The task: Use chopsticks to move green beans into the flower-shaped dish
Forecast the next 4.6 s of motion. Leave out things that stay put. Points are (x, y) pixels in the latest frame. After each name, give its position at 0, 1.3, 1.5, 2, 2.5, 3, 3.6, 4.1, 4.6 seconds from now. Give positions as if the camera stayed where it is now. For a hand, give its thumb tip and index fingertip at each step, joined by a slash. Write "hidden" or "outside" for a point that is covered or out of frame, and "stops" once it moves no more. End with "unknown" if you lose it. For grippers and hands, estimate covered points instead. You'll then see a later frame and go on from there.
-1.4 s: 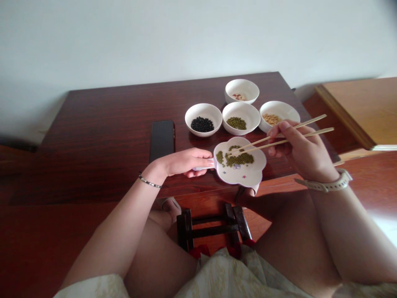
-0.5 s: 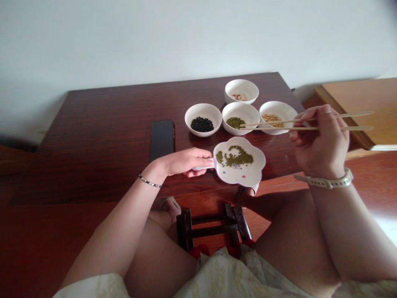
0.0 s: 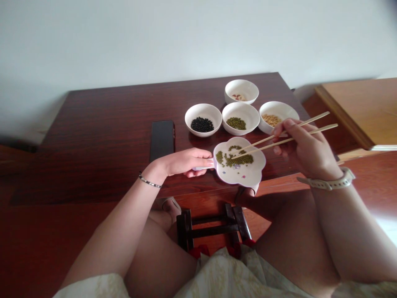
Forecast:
pair of wooden chopsticks: (284, 137) (311, 121) (301, 129) (287, 134) (283, 135) (292, 130) (281, 135) (284, 135) (291, 131)
right hand: (279, 118)/(276, 137) (323, 101)/(313, 117) (301, 109)/(294, 125) (282, 115)/(278, 135) (281, 114)/(276, 136) (296, 110)/(291, 127) (279, 116)/(275, 135) (283, 115)/(279, 132) (294, 111)/(291, 128)

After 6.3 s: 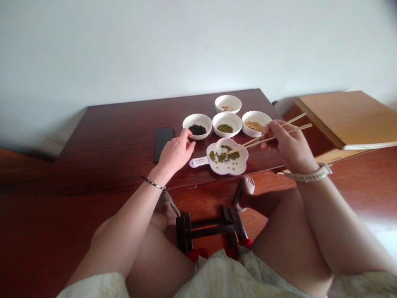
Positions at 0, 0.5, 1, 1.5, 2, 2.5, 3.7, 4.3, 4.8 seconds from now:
pair of wooden chopsticks: (270, 136) (266, 139) (268, 138) (264, 139) (261, 136) (259, 137) (264, 120) (247, 115) (246, 115)
white bowl of black beans: (196, 127) (195, 127) (181, 130) stops
white bowl of green mung beans: (227, 125) (227, 125) (227, 125) (228, 125) (227, 124) (218, 127) (194, 113) (192, 119) (193, 120)
right hand: (264, 118)/(265, 135) (259, 124)/(262, 138) (263, 122)/(264, 137) (259, 124)/(260, 138) (256, 121)/(256, 138) (256, 121)/(255, 138) (264, 104)/(261, 121) (242, 102)/(243, 114) (242, 101)/(242, 115)

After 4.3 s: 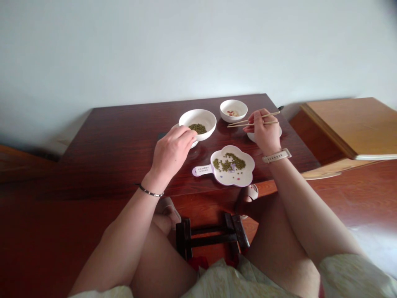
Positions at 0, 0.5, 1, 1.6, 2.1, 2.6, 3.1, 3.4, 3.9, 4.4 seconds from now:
pair of wooden chopsticks: (254, 122) (253, 121) (257, 121) (267, 127) (265, 128) (266, 128) (278, 122) (277, 123) (294, 120) (297, 117)
white bowl of green mung beans: (197, 125) (197, 126) (199, 127) (200, 126) (205, 126) (206, 126) (212, 127) (220, 129) (231, 131) (233, 131)
left hand: (191, 138)/(198, 141) (191, 139)/(198, 142) (192, 139)/(199, 142) (193, 139)/(199, 142) (197, 138)/(202, 141) (198, 138)/(203, 141) (204, 139)/(209, 144) (211, 140)/(214, 146) (223, 139)/(225, 143) (226, 138)/(225, 144)
right hand: (249, 108)/(250, 120) (249, 107)/(249, 121) (253, 106)/(252, 120) (262, 114)/(262, 126) (260, 113)/(261, 127) (263, 116)/(262, 127) (289, 107)/(283, 120) (286, 108)/(283, 119) (311, 111)/(307, 118) (314, 110)/(309, 118)

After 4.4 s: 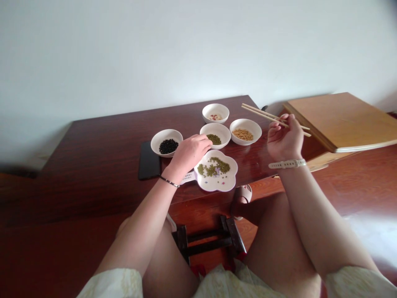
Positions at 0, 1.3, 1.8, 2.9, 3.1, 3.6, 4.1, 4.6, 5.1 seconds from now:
pair of wooden chopsticks: (275, 118) (253, 128) (246, 144) (254, 152) (251, 151) (252, 150) (261, 145) (253, 155) (251, 154)
white bowl of black beans: (167, 143) (172, 143) (182, 141) stops
left hand: (209, 144)/(209, 149) (175, 146)/(168, 135) (187, 143)/(178, 132) (181, 154)/(180, 157) (194, 165)/(188, 176) (207, 182)/(195, 188) (210, 183)/(200, 193) (204, 184)/(195, 195) (203, 183)/(194, 194)
right hand: (290, 111)/(286, 118) (259, 112)/(264, 124) (250, 124)/(246, 142) (250, 131)/(251, 149) (245, 133)/(248, 149) (248, 129)/(248, 147) (259, 122)/(255, 144) (255, 129)/(251, 148) (247, 134)/(248, 149)

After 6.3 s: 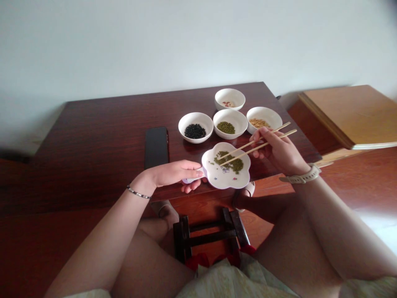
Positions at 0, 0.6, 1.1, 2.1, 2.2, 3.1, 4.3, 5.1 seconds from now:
pair of wooden chopsticks: (257, 145) (255, 143) (254, 143) (246, 146) (246, 145) (246, 145) (266, 134) (261, 137)
right hand: (255, 125)/(255, 141) (252, 124)/(252, 140) (251, 124)/(250, 140) (243, 127)/(243, 144) (243, 127)/(244, 144) (242, 128)/(242, 145) (267, 115)/(270, 128) (256, 120)/(257, 136)

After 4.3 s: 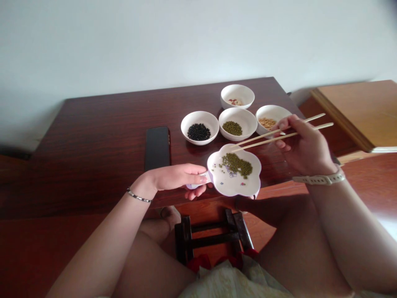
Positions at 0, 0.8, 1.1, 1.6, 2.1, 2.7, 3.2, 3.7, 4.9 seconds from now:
pair of wooden chopsticks: (279, 136) (274, 139) (287, 130) (277, 138) (273, 140) (276, 139) (289, 128) (273, 139) (295, 123)
right hand: (282, 114)/(283, 128) (270, 120)/(269, 138) (293, 109)/(292, 127) (275, 117)/(274, 136) (270, 120)/(269, 138) (276, 117)/(274, 137) (301, 104)/(294, 124) (269, 119)/(268, 138) (306, 104)/(300, 120)

